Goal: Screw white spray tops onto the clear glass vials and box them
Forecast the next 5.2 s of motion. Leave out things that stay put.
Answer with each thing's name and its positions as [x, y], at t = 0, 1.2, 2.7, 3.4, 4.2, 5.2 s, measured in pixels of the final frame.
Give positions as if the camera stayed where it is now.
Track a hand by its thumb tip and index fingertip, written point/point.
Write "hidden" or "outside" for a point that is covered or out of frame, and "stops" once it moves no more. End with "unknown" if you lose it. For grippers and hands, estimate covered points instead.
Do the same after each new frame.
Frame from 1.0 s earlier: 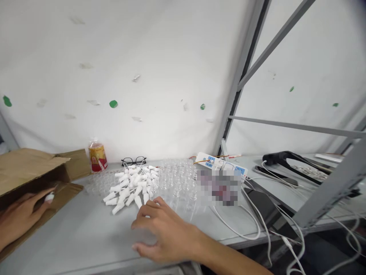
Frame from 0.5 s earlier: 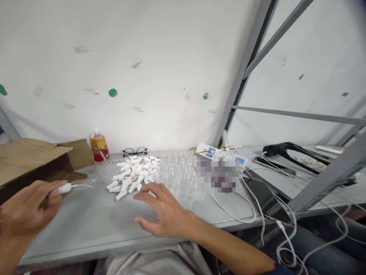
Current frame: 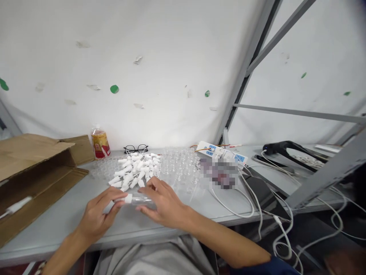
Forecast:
white spray top: [125, 199] [122, 206] [139, 206] [133, 218] [137, 211] [143, 195]
clear glass vial: [142, 200] [137, 206] [152, 209] [146, 218] [152, 214] [156, 199]
clear glass vial: hidden hidden [146, 215] [147, 230] [152, 225] [158, 208]
left hand: [120, 199]/[125, 195] [121, 197]/[113, 215] [133, 208]/[136, 210] [132, 223]/[128, 223] [97, 161]/[92, 163] [114, 169]/[114, 167]
right hand: [136, 209]/[138, 192] [131, 218]/[136, 203] [142, 214]/[140, 211] [135, 229]/[138, 222] [138, 218]/[139, 213] [144, 202]/[143, 194]

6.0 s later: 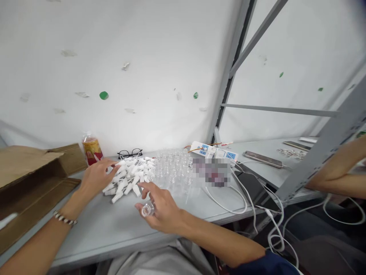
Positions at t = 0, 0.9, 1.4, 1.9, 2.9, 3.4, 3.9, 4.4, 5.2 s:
clear glass vial: [152, 201] [169, 201] [203, 183] [196, 188] hidden hidden hidden hidden hidden
clear glass vial: [146, 210] [160, 197] [199, 181] hidden hidden hidden hidden hidden hidden
white spray top: [7, 221] [7, 221] [7, 221] [7, 221] hidden hidden [75, 191] [143, 202] [142, 213]
clear glass vial: hidden hidden hidden hidden hidden hidden [87, 187] [157, 204] [159, 210]
left hand: [118, 165]/[116, 166] [125, 171]/[126, 171] [125, 172]/[127, 177] [127, 174]/[127, 180] [67, 185]/[67, 184] unknown
right hand: [140, 207]/[137, 187] [153, 207]/[155, 196] [196, 182]/[199, 172] [188, 189]/[192, 175] [196, 183]/[198, 170] [194, 185]/[196, 172] [198, 185]/[203, 174] [147, 210]/[146, 198] [150, 213]/[148, 208]

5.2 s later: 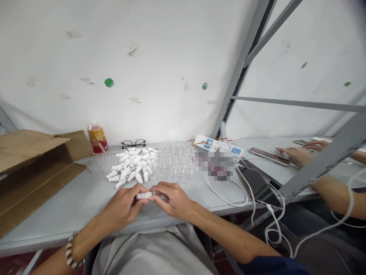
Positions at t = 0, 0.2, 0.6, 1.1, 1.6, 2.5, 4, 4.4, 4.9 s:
white spray top: [144, 196] [144, 196] [143, 199] [143, 196] [141, 193] [144, 202] [147, 191] [148, 192] [154, 175]
clear glass vial: [160, 196] [161, 196] [160, 200] [160, 196] [159, 196] hidden [163, 195] [163, 196] [166, 188]
left hand: [146, 198]/[147, 195] [146, 199]/[147, 196] [143, 197]/[142, 205] [144, 198]/[148, 190] [141, 191]/[134, 204] [140, 191]/[135, 207] [101, 175]/[99, 174] [123, 185]/[124, 178] [150, 173]/[150, 175]
right hand: [151, 198]/[149, 194] [151, 199]/[150, 194] [148, 206]/[148, 197] [151, 199]/[150, 192] [150, 201]/[149, 192] [146, 208]/[147, 200] [151, 198]/[149, 193] [150, 200]/[150, 194] [156, 190]/[154, 189]

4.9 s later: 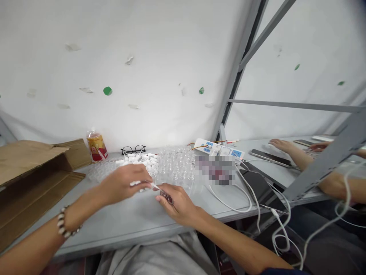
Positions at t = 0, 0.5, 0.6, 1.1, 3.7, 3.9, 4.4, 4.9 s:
white spray top: [153, 186] [120, 153] hidden hidden hidden hidden hidden hidden
clear glass vial: [166, 196] [163, 205] [164, 204] [174, 195] hidden hidden hidden hidden
white spray top: hidden hidden hidden hidden hidden [77, 168] [143, 184] [147, 200]
clear glass vial: hidden hidden hidden hidden hidden [63, 180] [144, 199] [149, 209]
left hand: [150, 182]/[150, 183] [123, 155]/[122, 154] stops
right hand: [157, 199]/[155, 198] [156, 207]/[152, 206] [158, 207]/[152, 206] [168, 195]/[163, 188] [197, 183]/[197, 185] [189, 190]/[189, 194] [141, 204]/[143, 197] [143, 209]/[141, 201]

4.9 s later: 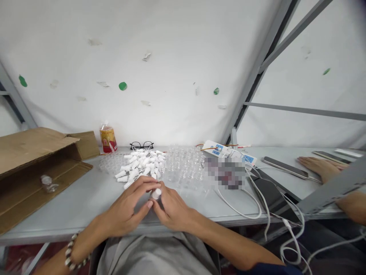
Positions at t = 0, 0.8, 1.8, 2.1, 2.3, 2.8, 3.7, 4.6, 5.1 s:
white spray top: [156, 193] [156, 211] [153, 209] [154, 208] [154, 207] [154, 203] [152, 205] stops
clear glass vial: [158, 202] hidden [159, 212] [160, 211] [160, 211] [162, 206] [160, 209] stops
left hand: [150, 201]/[160, 186] [154, 206]/[147, 214] [149, 200]/[140, 212] [149, 196]/[141, 212] [150, 193]/[142, 210] [132, 179]/[126, 198] [102, 166]/[101, 163] [106, 173]/[104, 171] [132, 184]/[130, 180]
right hand: [152, 201]/[150, 194] [154, 214]/[156, 216] [146, 212]/[152, 216] [146, 212]/[151, 215] [146, 210]/[151, 213] [145, 206]/[156, 208] [144, 209]/[157, 213] [146, 209]/[158, 214] [150, 211]/[156, 213]

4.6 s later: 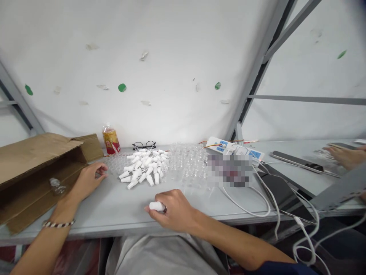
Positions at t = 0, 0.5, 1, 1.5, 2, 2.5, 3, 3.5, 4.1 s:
white spray top: [156, 206] [154, 205] [151, 202] [153, 200] [150, 203] [150, 203] [147, 201] [118, 161] hidden
clear glass vial: [165, 209] [163, 209] [160, 206] [161, 205] [160, 205] [158, 205] stops
left hand: [109, 175]/[107, 172] [133, 185]/[132, 180] [153, 201]/[147, 204] [150, 198]/[142, 203] [149, 201]/[136, 211] [149, 201]/[141, 208] [149, 200]/[137, 208] [116, 159]/[110, 170] [144, 158]/[144, 155]
right hand: [149, 209]/[161, 213] [153, 210]/[159, 212] [150, 209]/[156, 210] [152, 206]/[156, 207] [150, 209]/[154, 205] [151, 209]/[154, 203] [154, 206]/[154, 203] [153, 204]/[156, 205] [153, 205]/[156, 206]

